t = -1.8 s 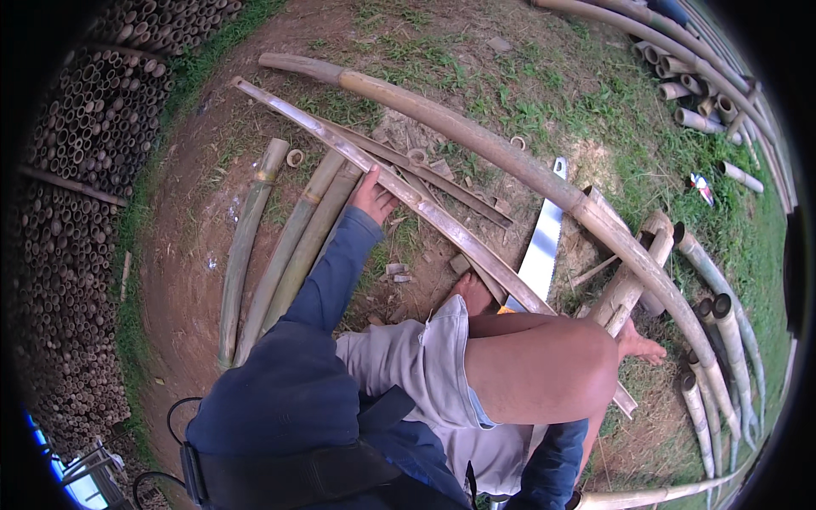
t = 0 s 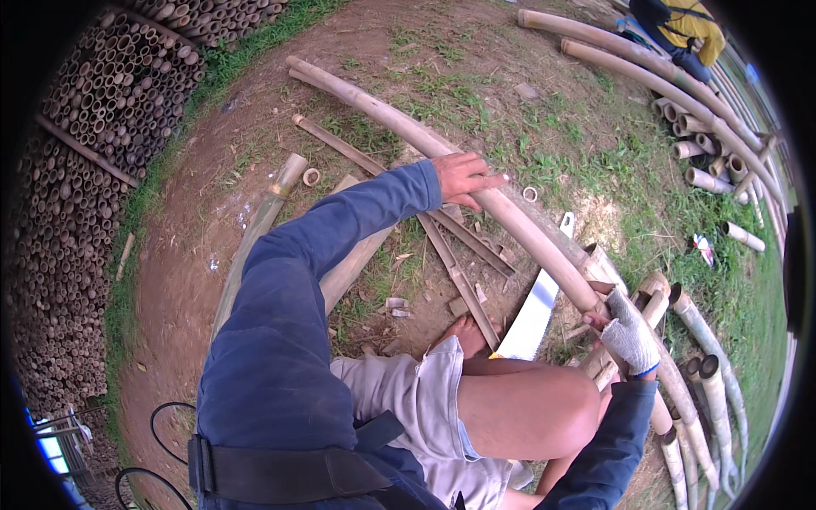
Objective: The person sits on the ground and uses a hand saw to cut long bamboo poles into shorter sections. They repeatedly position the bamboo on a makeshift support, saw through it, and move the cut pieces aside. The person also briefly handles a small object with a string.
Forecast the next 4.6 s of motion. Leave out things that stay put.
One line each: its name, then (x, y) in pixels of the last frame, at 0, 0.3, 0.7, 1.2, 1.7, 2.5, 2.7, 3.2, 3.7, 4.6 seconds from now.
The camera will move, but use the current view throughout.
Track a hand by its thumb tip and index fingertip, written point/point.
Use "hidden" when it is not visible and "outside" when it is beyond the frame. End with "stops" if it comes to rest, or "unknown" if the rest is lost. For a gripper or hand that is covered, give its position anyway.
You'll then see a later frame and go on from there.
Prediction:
split bamboo strip: (513, 217) (559, 242) (592, 253) (573, 253) (529, 233) stops
long whole bamboo pole: (574, 254) (574, 254) (574, 254) (574, 254) (577, 254) (560, 226) (576, 246) (603, 295) (600, 276) (618, 286)
hand saw with orange and gray handle: (533, 316) (533, 316) (533, 316) (533, 316) (531, 300) (515, 348) (515, 385) (524, 482) (554, 477) (598, 347)
left hand: (474, 205)/(506, 175) (446, 177)/(480, 153) (476, 185)/(500, 166) (491, 210)/(528, 196) (544, 265)/(580, 234) (448, 161)/(468, 132) (408, 135)/(432, 102) (569, 290)/(590, 254) (525, 225)/(547, 194) (601, 296)/(616, 264)
right hand: (582, 314)/(590, 287) (562, 272)/(568, 252) (602, 285)/(610, 271) (573, 341)/(596, 332) (476, 372)/(495, 368) (457, 422)/(477, 405) (459, 455)/(480, 451) outside outside (534, 397)/(555, 397)

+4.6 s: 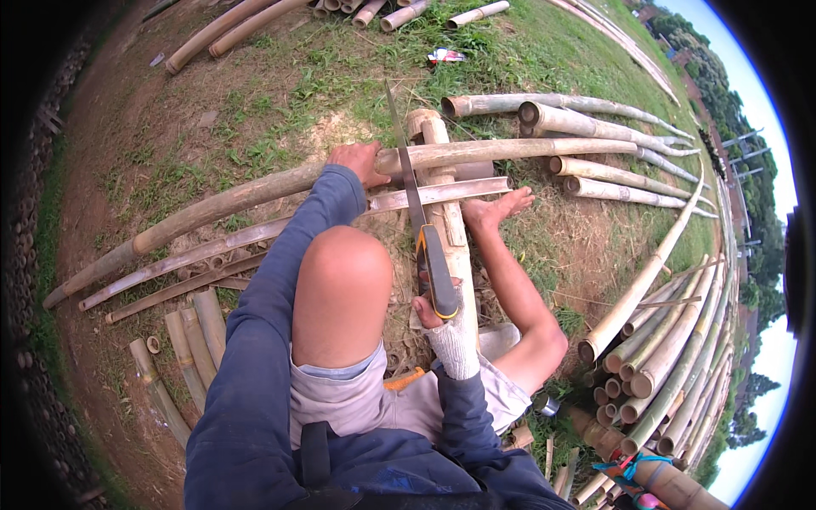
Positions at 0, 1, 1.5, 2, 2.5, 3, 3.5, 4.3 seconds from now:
hand saw with orange and gray handle: (417, 214) (404, 231) (406, 210) (407, 212) (413, 222) (418, 224) (403, 144) (422, 253)
left hand: (387, 180)/(374, 149) (383, 181)/(372, 144) (381, 181)/(373, 143) (378, 180)/(367, 144) (378, 179)/(368, 144) (378, 180)/(369, 145) (377, 178)/(365, 147) (370, 174)/(365, 145)
right hand: (411, 301)/(427, 281) (384, 293)/(403, 264) (397, 287)/(417, 262) (409, 297)/(426, 273) (416, 307)/(433, 278) (428, 313)/(446, 284) (407, 205)/(422, 177) (434, 349)/(454, 312)

